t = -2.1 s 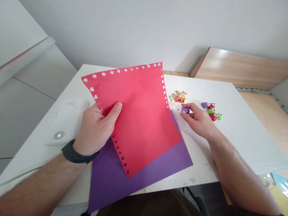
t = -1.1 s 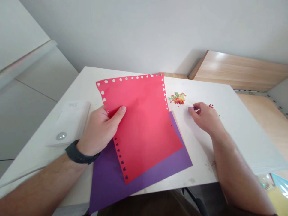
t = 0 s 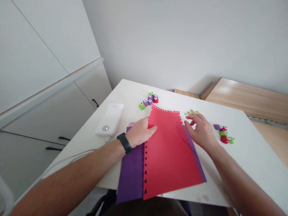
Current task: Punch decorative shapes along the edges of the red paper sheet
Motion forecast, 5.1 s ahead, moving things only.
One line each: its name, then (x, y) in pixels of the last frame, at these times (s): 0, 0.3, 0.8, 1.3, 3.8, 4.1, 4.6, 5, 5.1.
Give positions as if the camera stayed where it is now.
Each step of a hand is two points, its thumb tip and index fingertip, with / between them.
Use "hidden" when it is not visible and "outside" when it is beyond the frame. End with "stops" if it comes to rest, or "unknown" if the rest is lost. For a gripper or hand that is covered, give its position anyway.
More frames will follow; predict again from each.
red paper sheet: (168, 150) (168, 151) (170, 154) (170, 152) (162, 121) stops
purple craft punch: (150, 101) (150, 101) (150, 102) (166, 98) (196, 132) stops
left hand: (158, 126)/(159, 125) (158, 126)/(160, 125) (157, 127)/(159, 128) (158, 126)/(159, 127) (154, 113)/(152, 105) stops
right hand: (186, 121)/(186, 118) (170, 108)/(170, 105) (152, 103)/(150, 100) (168, 100)/(169, 98) (194, 134)/(190, 128) stops

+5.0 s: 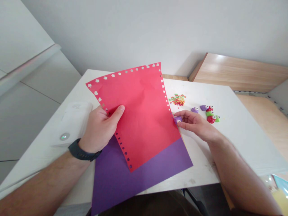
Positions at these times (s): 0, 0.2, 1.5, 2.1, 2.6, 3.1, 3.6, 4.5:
right hand: (177, 123)/(174, 116) (177, 123)/(174, 116) (176, 126)/(172, 119) (175, 127)/(173, 122) (174, 128)/(173, 123) (173, 128)/(172, 124) (173, 128)/(172, 125) (172, 130)/(174, 120)

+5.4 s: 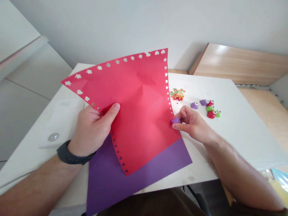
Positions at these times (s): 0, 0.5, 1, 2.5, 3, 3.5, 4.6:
red paper sheet: (137, 110) (136, 108) hidden (136, 111) (138, 116) (146, 132) (148, 144)
purple craft punch: (176, 121) (176, 118) (183, 109) (186, 107) (194, 105) stops
green craft punch: hidden hidden hidden hidden hidden (105, 96) (111, 95)
right hand: (171, 126)/(185, 119) (173, 122)/(183, 116) (182, 108)/(189, 107) (185, 106)/(186, 105) (194, 104)/(195, 103) (191, 102)/(193, 99) (114, 98)/(113, 94)

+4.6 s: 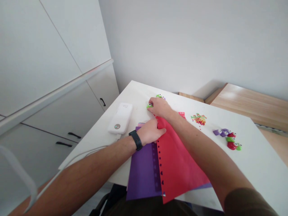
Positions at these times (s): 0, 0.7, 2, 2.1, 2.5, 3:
red paper sheet: (175, 153) (172, 138) (169, 133) (169, 133) (167, 130) (167, 127)
green craft punch: (149, 106) (199, 121) (198, 136) stops
left hand: (167, 130)/(168, 131) (168, 122)/(163, 121) (168, 126)/(164, 122) (167, 124)/(164, 121) (164, 123)/(162, 119) (164, 120)/(161, 115)
right hand: (149, 109)/(149, 105) (197, 121)/(194, 118) (193, 137)/(195, 135) (193, 136)/(195, 135) (195, 135)/(198, 133) (195, 138)/(194, 132)

